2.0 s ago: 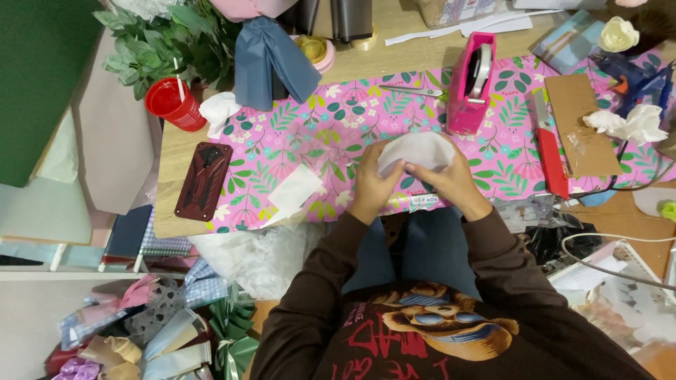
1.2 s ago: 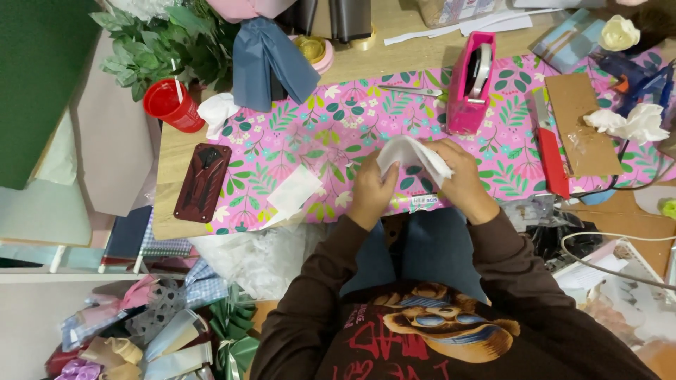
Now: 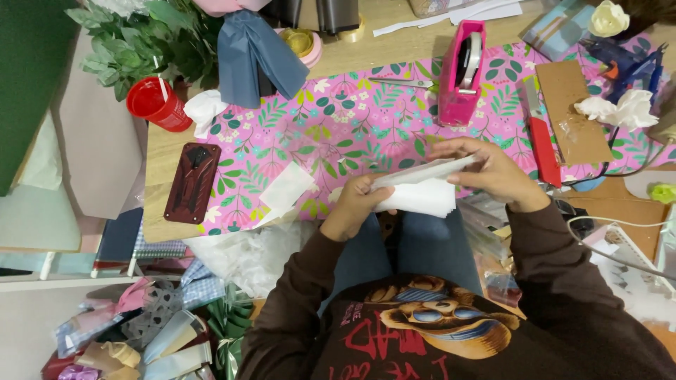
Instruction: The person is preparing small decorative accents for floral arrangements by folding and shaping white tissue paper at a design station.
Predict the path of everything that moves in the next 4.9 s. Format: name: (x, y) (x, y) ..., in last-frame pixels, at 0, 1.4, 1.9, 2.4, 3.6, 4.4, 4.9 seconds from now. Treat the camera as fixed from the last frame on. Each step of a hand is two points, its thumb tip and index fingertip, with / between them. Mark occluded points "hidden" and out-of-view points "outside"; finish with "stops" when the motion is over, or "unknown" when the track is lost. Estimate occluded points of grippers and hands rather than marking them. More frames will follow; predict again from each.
stack of white tissue paper: (420, 186) (411, 181) (411, 186) (446, 161) (378, 150) (374, 161) (391, 164)
clear plastic bag with white label: (298, 179) (298, 179) (298, 179) (281, 182) (309, 160) (309, 163) (316, 149)
left hand: (396, 189)/(398, 175) (398, 204)/(397, 194) (396, 202)/(398, 195) (328, 160)/(318, 161) (341, 184)/(344, 168) (353, 196)/(347, 167) (342, 192)/(344, 158)
right hand: (444, 184)/(431, 149) (435, 224)/(411, 185) (434, 207)/(420, 203) (458, 179)/(461, 169) (389, 169)/(394, 158) (389, 175)/(393, 166) (405, 179)/(411, 173)

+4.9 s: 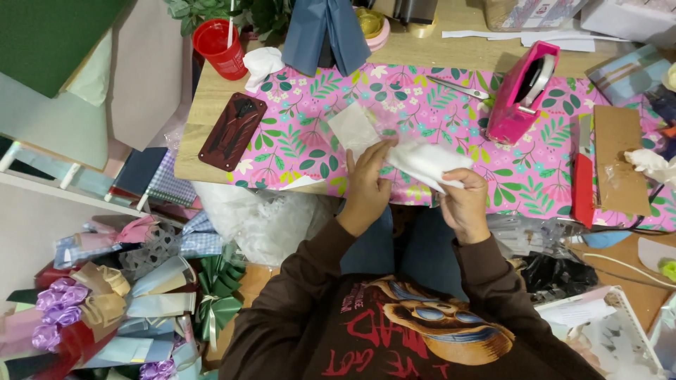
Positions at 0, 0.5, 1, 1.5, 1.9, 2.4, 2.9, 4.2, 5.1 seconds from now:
stack of white tissue paper: (429, 164) (425, 163) (416, 138) (433, 132) (432, 143) (432, 151) (420, 133) (416, 144) (420, 135)
clear plastic bag with white label: (364, 129) (366, 125) (376, 111) (412, 104) (408, 94) (397, 103) (404, 117) (418, 140) (422, 136)
left hand: (381, 175)/(394, 142) (380, 169)/(398, 132) (431, 164)/(452, 148) (439, 168)/(461, 154) (413, 154)/(440, 133) (396, 153)/(416, 121) (420, 170)/(435, 142) (366, 135)/(408, 123) (393, 131)/(417, 127)
right hand: (439, 182)/(446, 177) (436, 177)/(442, 179) (430, 167)/(434, 165) (438, 157)/(440, 155) (434, 163)/(436, 157) (438, 168)/(446, 158) (427, 162)/(433, 154) (428, 183)/(439, 135) (439, 148)/(441, 120)

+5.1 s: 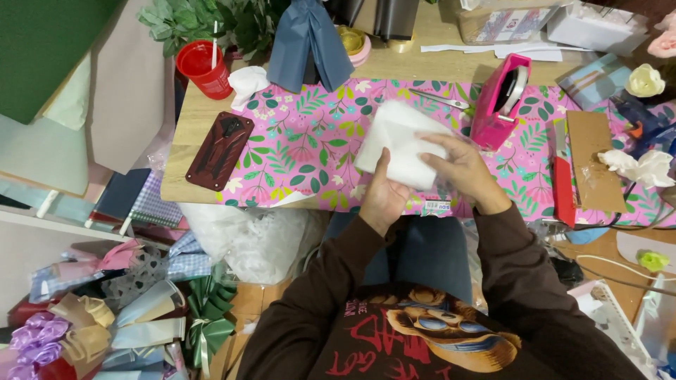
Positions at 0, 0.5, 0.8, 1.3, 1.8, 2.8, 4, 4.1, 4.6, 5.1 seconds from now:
stack of white tissue paper: (406, 145) (404, 149) (398, 144) (411, 160) (405, 157) (407, 153) (373, 154) (373, 154) (391, 170) (424, 196)
clear plastic bag with white label: (407, 146) (406, 150) (403, 147) (414, 164) (409, 160) (408, 161) (373, 162) (374, 166) (394, 176) (426, 187)
left hand: (379, 142)/(402, 138) (374, 150)/(395, 144) (356, 146)/(386, 138) (371, 154)/(403, 152) (369, 151)/(398, 151) (398, 159)/(399, 151) (370, 219)/(381, 204) (371, 225)/(382, 209) (384, 215)/(379, 180) (399, 182)/(377, 121)
right hand: (425, 156)/(424, 130) (422, 168)/(416, 155) (436, 176)/(433, 167) (415, 203)/(398, 181) (436, 200)/(417, 180) (443, 196)/(438, 193) (407, 216)/(400, 188) (408, 214)/(403, 191) (435, 188)/(427, 180) (444, 207)/(443, 193)

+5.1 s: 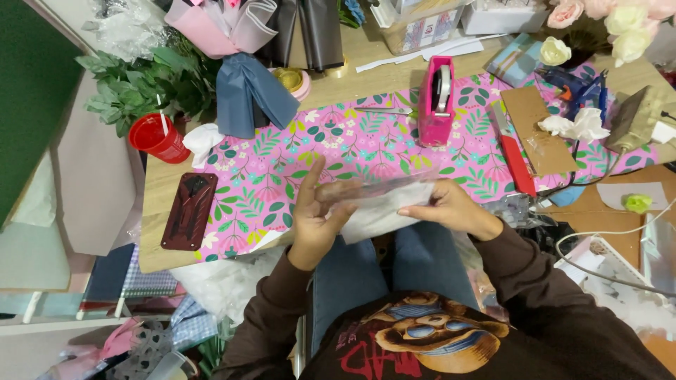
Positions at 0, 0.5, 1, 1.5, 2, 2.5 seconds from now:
stack of white tissue paper: (384, 209) (514, 3) (368, 54) (386, 74) stops
clear plastic bag with white label: (382, 202) (514, 7) (361, 55) (379, 74) stops
pink tape dispenser: (437, 101) (437, 101) (437, 101) (437, 89) (485, 72) (480, 75)
green-handled scissors: (401, 111) (401, 111) (401, 111) (401, 111) (418, 112) (417, 96)
left hand: (352, 205)/(316, 155) (327, 166)/(326, 153) (327, 162)/(330, 152) (355, 162)/(354, 153) (407, 118)/(419, 100) (403, 102)/(411, 94)
right hand: (406, 214)/(402, 202) (512, 15)/(522, 9) (386, 56)/(386, 44) (412, 127)/(448, 67) (470, 106)/(514, 53) (472, 107)/(535, 69)

